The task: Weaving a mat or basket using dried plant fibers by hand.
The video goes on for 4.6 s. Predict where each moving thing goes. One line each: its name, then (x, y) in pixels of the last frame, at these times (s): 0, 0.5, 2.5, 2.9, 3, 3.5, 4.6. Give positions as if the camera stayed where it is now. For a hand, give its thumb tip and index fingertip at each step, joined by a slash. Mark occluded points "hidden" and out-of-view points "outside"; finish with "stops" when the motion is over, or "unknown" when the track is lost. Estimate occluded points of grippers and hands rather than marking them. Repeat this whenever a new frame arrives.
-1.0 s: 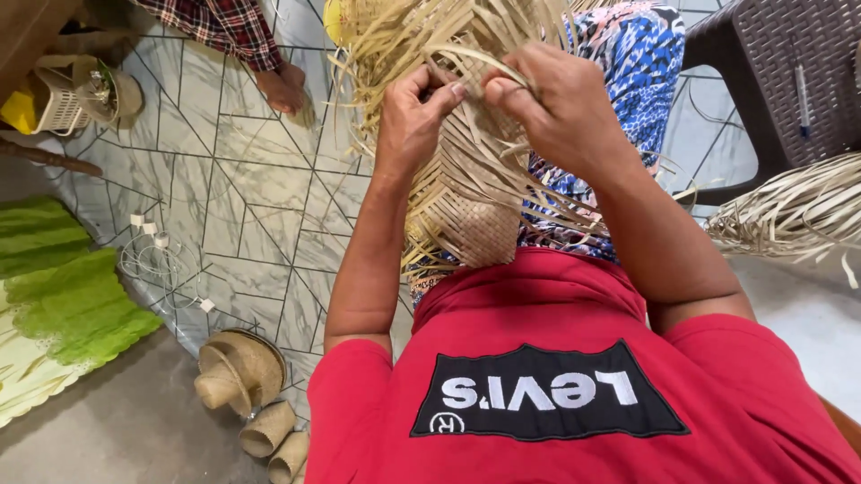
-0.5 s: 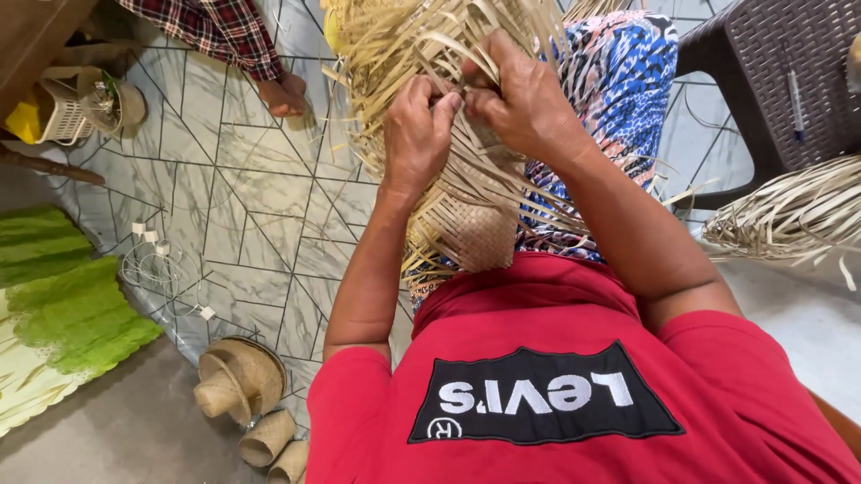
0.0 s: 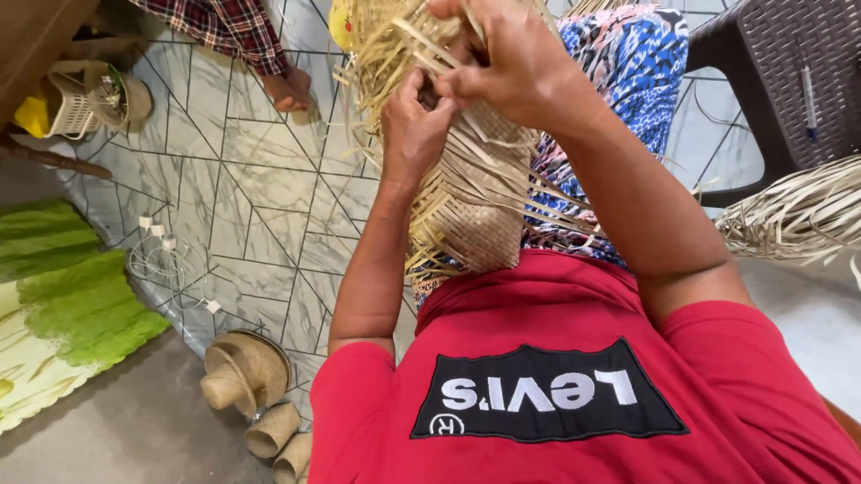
partly woven straw basket with loose fiber strips: (464, 128) (469, 130) (473, 126) (464, 128) (460, 133) (445, 137) (461, 120)
left hand: (454, 97)/(447, 93) (460, 87)/(453, 81) (485, 104)/(468, 108) (478, 97)/(458, 72) (469, 101)/(465, 67) (479, 93)/(455, 84) (482, 87)/(417, 35)
right hand: (447, 83)/(438, 12) (444, 56)/(448, 60) unknown

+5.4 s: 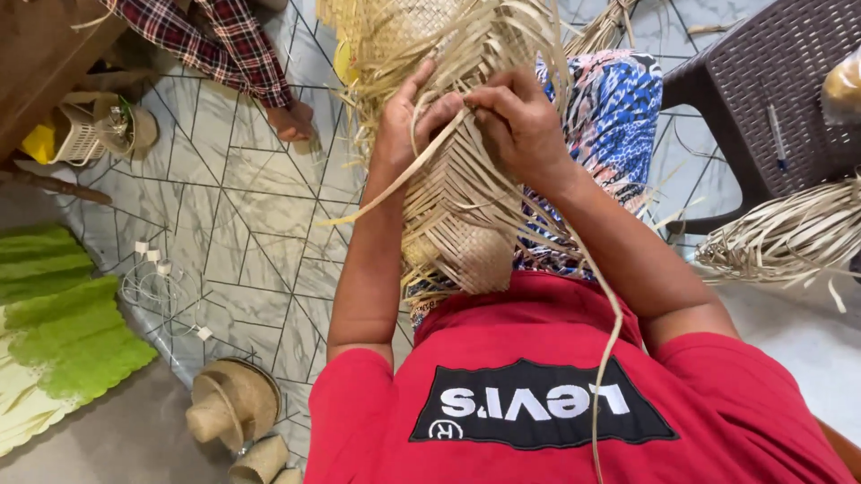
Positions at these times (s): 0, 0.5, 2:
partly woven straw basket with loose fiber strips: (460, 141) (450, 148) (449, 155)
left hand: (454, 109)/(428, 69) (159, 143)/(74, 133) (448, 133)/(448, 130)
right hand: (477, 107)/(472, 104) (471, 116)/(459, 116) (463, 128)/(484, 144)

